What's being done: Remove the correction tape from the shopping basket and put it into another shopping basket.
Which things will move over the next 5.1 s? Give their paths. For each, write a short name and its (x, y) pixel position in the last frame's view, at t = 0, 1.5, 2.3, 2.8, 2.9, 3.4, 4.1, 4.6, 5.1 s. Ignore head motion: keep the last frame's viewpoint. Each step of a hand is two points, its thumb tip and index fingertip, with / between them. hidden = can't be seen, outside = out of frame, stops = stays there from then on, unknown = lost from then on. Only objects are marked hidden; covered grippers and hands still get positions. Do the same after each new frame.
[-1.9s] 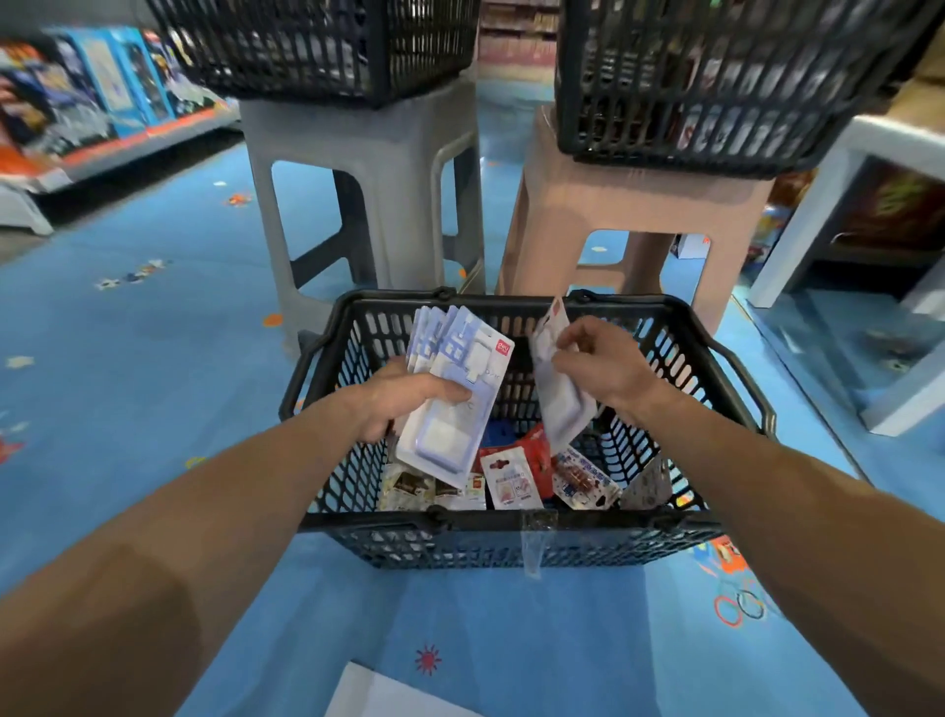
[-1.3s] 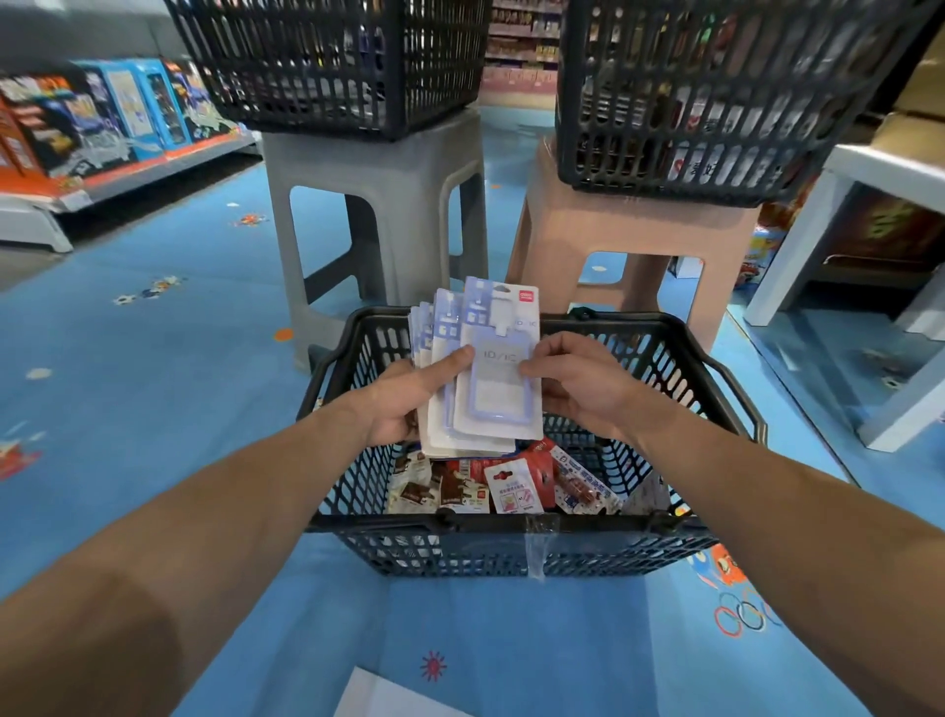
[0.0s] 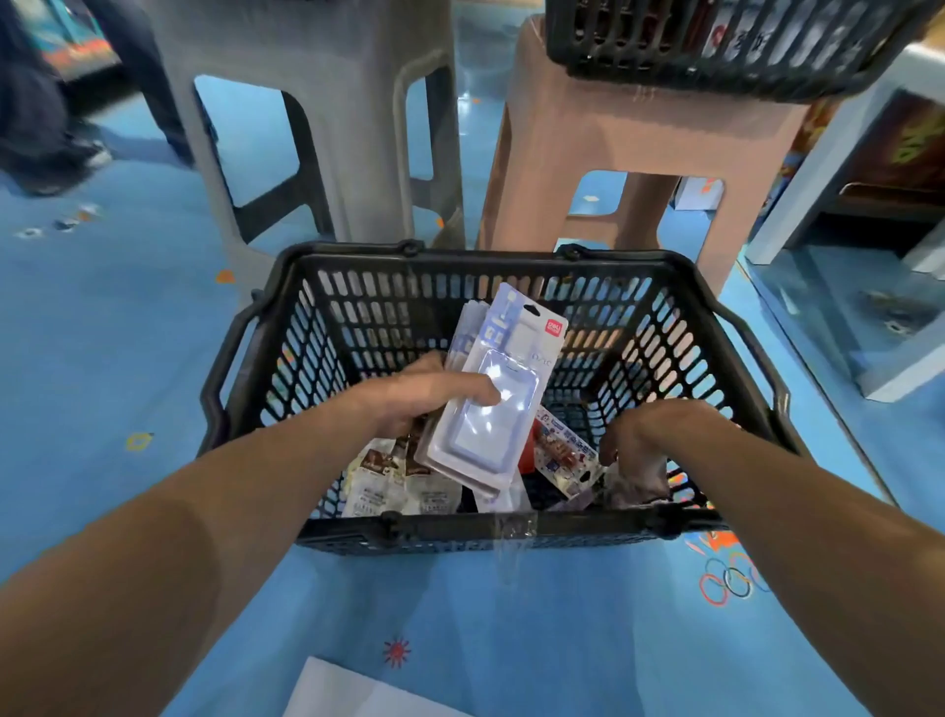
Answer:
stack of white and lavender blister packs: (487, 396) (484, 329) hidden hidden hidden outside outside outside outside
white and lavender blister pack: (505, 381) (486, 319) hidden hidden hidden outside outside outside outside
left hand: (502, 401)/(475, 377) (488, 330)/(501, 325) unknown
right hand: (649, 499)/(625, 474) (489, 303)/(489, 296) unknown

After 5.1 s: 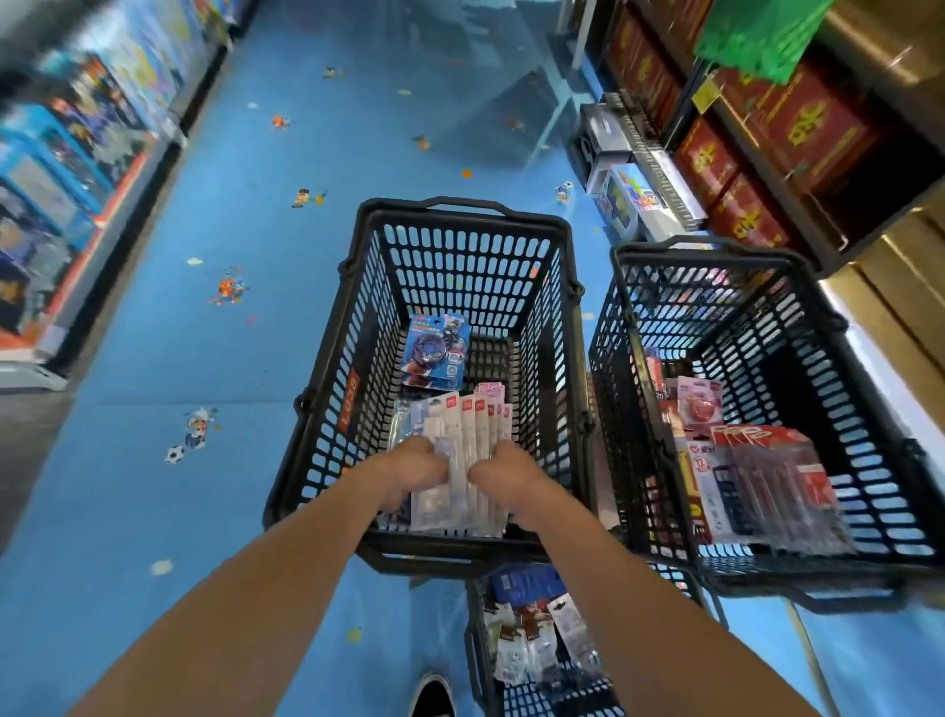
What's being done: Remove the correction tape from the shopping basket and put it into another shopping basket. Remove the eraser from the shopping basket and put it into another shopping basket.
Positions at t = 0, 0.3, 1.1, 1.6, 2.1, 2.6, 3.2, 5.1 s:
stack of white and lavender blister packs: (461, 464) (458, 464) (446, 421) stops
white and lavender blister pack: (437, 464) (444, 480) (497, 517) hidden hidden hidden hidden hidden
blue and white Doraemon pack: (526, 584) (526, 584) (526, 584) (526, 584) (526, 584) (542, 593) (546, 601) hidden
red and white Hello Kitty pack: hidden hidden hidden (593, 645) (593, 645) (595, 662) (609, 716) (558, 649)
left hand: (443, 474)/(432, 449) (457, 460)/(458, 448) outside (547, 652)/(544, 638) (525, 599)/(524, 586) (520, 607)/(520, 604) (537, 618)/(548, 609) (545, 615)/(528, 598)
right hand: (477, 473)/(491, 453) (486, 457)/(488, 431) outside (600, 671)/(601, 682) (560, 608)/(557, 580) (590, 621)/(582, 597) (592, 635)/(588, 632) (597, 608)/(590, 591)

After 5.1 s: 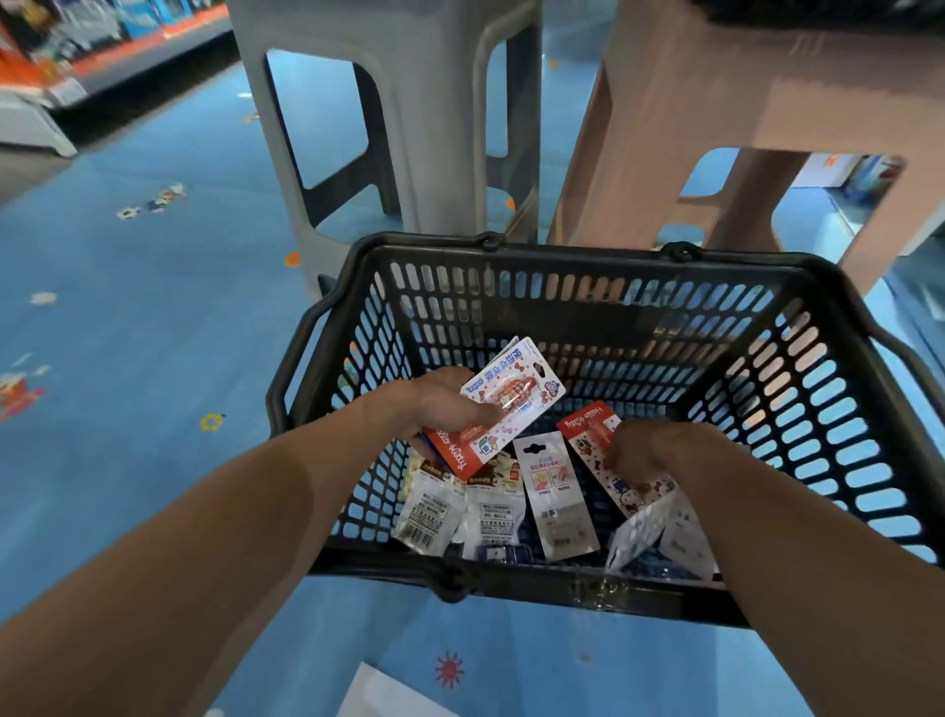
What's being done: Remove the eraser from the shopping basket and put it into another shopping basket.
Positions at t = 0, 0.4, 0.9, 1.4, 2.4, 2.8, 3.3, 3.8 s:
red and white Hello Kitty pack: (495, 407) (490, 409) (476, 362) (465, 369) (462, 366) (462, 354) (449, 283) hidden
red and white Hello Kitty pack: (608, 455) (576, 432) (546, 359) (496, 360) (485, 382) (488, 367) (486, 308) outside
blue correction tape pack: (502, 554) hidden hidden hidden hidden (593, 441) (510, 264) outside
left hand: (503, 413)/(483, 398) (503, 407)/(484, 398) (520, 357)/(501, 352) (513, 399)/(484, 335) (487, 430)/(472, 364) (509, 422)/(488, 347) (522, 325)/(504, 292) outside
right hand: (618, 466)/(611, 449) (595, 447)/(570, 420) (541, 333)/(549, 336) (496, 315)/(498, 341) (484, 543)/(501, 541) (541, 389)/(553, 412) (566, 211)/(561, 222) outside

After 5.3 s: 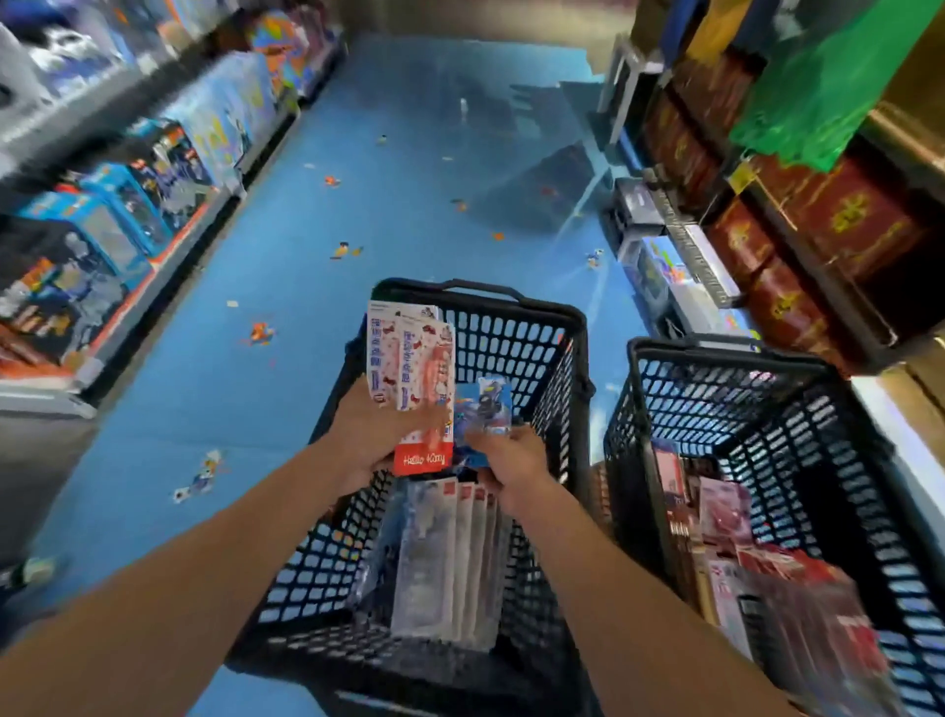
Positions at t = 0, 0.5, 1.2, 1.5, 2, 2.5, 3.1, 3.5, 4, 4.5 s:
red and white Hello Kitty pack: (402, 387) (402, 395) (468, 378) (611, 334) (772, 449) (727, 480) (716, 470) (721, 484) stops
red and white Hello Kitty pack: (424, 396) (426, 410) (479, 386) (632, 346) (780, 456) (729, 483) (717, 473) (731, 480) stops
blue correction tape pack: (481, 417) (466, 412) (461, 418) (458, 421) (454, 425) (454, 425) (454, 425) (454, 425) (466, 427) (460, 419)
left hand: (453, 415)/(427, 382) (445, 422)/(412, 392) (500, 391)/(491, 372) (649, 353)/(631, 347) (778, 447)/(725, 439) (730, 489)/(687, 465) (729, 493)/(718, 481) (671, 371)/(675, 381) (451, 431)/(444, 410) (441, 432)/(436, 420)
right hand: (453, 429)/(480, 435) (452, 438)/(460, 449) (482, 366)/(485, 367) (654, 345)/(645, 336) (795, 447)/(778, 453) (734, 469)/(731, 478) (743, 475)/(766, 466) (704, 340)/(696, 346) (483, 421)/(493, 425) (469, 421)/(492, 415)

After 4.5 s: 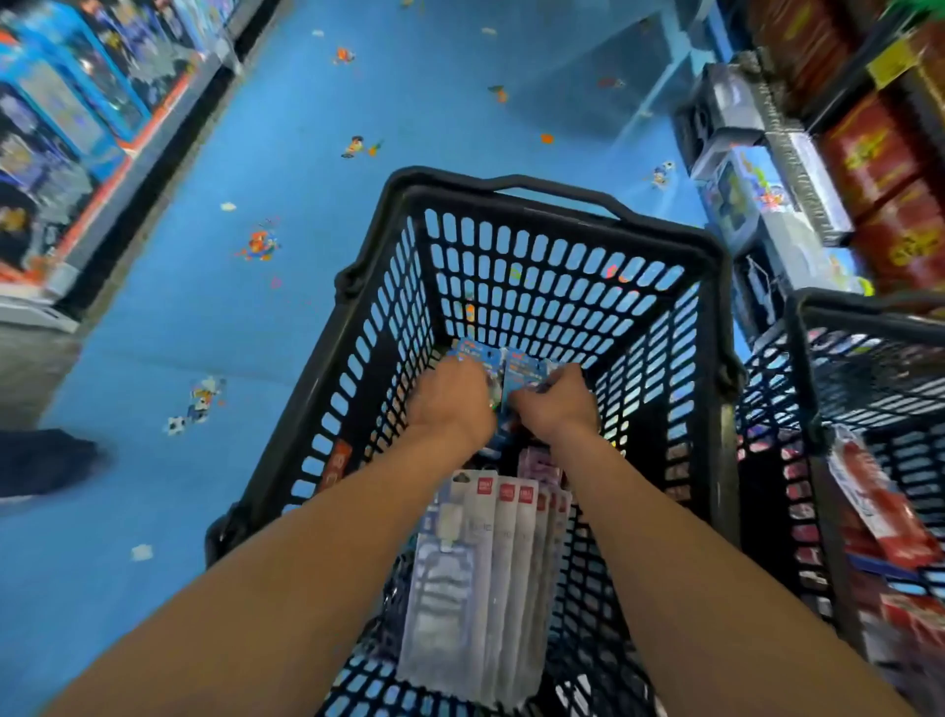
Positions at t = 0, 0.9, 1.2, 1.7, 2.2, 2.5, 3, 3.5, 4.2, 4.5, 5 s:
blue correction tape pack: (502, 384) (474, 371) (476, 375) (478, 397) (478, 397) (478, 397) hidden hidden hidden hidden hidden
left hand: (477, 406)/(470, 386) (459, 409)/(434, 371) (460, 412)/(433, 367) (523, 504)/(499, 463) outside outside outside outside/(522, 666) (512, 705)/(518, 676) (534, 701)/(526, 673) (552, 716)/(552, 696)
right hand: (515, 390)/(546, 383) (468, 394)/(485, 372) (485, 408)/(500, 371) (563, 539)/(576, 490) outside outside outside outside/(534, 694) outside (582, 716)/outside outside/(560, 696)

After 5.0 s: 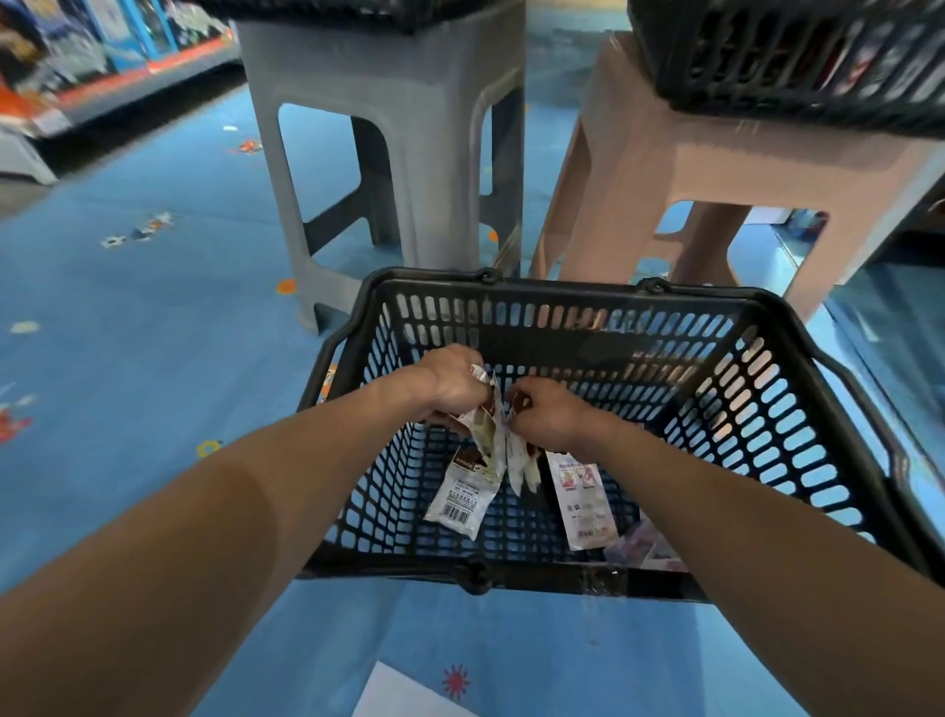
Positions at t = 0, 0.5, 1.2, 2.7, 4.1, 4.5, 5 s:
eraser packet with brown header: (481, 414) (477, 418) (469, 336) (495, 370) (469, 403) (489, 406) (477, 416)
eraser packet with brown header: (520, 448) (509, 447) (520, 397) (514, 373) (467, 420) (483, 410) (475, 400)
eraser packet with brown header: (464, 494) (464, 494) (464, 494) (464, 494) (463, 492) (522, 425) (545, 397)
left hand: (485, 396)/(488, 383) (496, 385)/(499, 390) (461, 331)/(478, 334) (539, 401)/(521, 355) (473, 454)/(429, 404) (484, 438)/(484, 380) (476, 414)/(506, 387)
right hand: (513, 418)/(502, 402) (489, 427)/(489, 414) (530, 368)/(531, 383) (525, 324)/(525, 315) (484, 479)/(474, 468) (509, 414)/(506, 409) (506, 366)/(505, 369)

